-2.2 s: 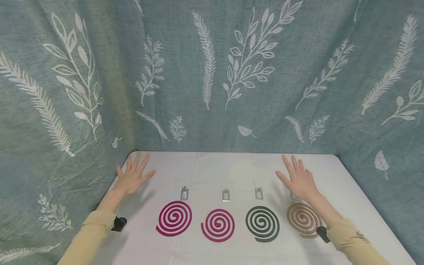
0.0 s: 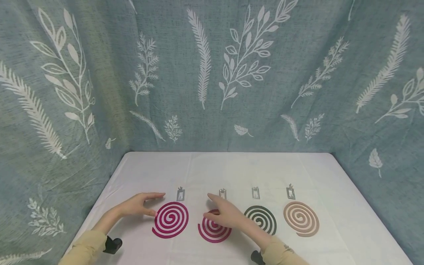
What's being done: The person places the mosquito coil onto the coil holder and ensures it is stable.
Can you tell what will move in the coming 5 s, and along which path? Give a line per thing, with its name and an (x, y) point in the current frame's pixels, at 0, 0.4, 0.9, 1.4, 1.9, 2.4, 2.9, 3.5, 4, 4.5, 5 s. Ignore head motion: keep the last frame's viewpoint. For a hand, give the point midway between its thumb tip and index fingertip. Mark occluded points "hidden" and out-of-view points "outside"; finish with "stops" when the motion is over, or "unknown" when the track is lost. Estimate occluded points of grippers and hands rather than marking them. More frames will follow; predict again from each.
magenta spiral mosquito coil: (171, 220) (171, 220) (171, 220) (171, 219) (171, 219) (171, 218) (174, 212) (173, 206) (174, 198) (174, 189) (175, 179)
left hand: (156, 202) (156, 204) (155, 208) (155, 209) (156, 209) (158, 208) (157, 205) (155, 199) (155, 191) (153, 183) (154, 175)
right hand: (198, 201) (189, 207) (182, 211) (180, 213) (180, 213) (180, 211) (180, 206) (180, 201) (181, 194) (184, 185) (185, 177)

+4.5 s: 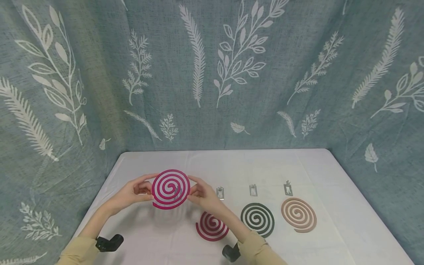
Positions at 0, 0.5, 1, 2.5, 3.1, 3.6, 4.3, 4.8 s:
magenta spiral mosquito coil: (171, 189) (171, 179) (173, 174) (177, 176) (178, 180) (177, 183) (178, 185) (178, 187)
left hand: (150, 184) (150, 175) (151, 171) (157, 174) (157, 178) (157, 180) (157, 182) (158, 185)
right hand: (180, 185) (182, 177) (183, 173) (185, 176) (185, 181) (184, 183) stops

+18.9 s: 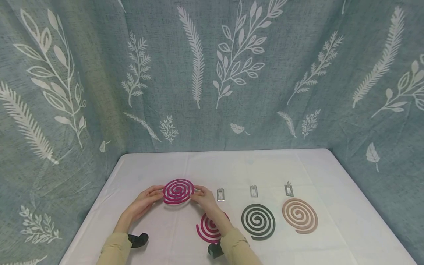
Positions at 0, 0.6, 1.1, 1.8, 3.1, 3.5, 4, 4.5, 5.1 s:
left hand: (158, 188) (158, 188) (158, 188) (158, 188) (156, 189) (153, 192) (153, 185) (162, 180) (181, 189)
right hand: (185, 190) (185, 189) (185, 190) (185, 190) (186, 191) (188, 193) (192, 193) (199, 194) (213, 198)

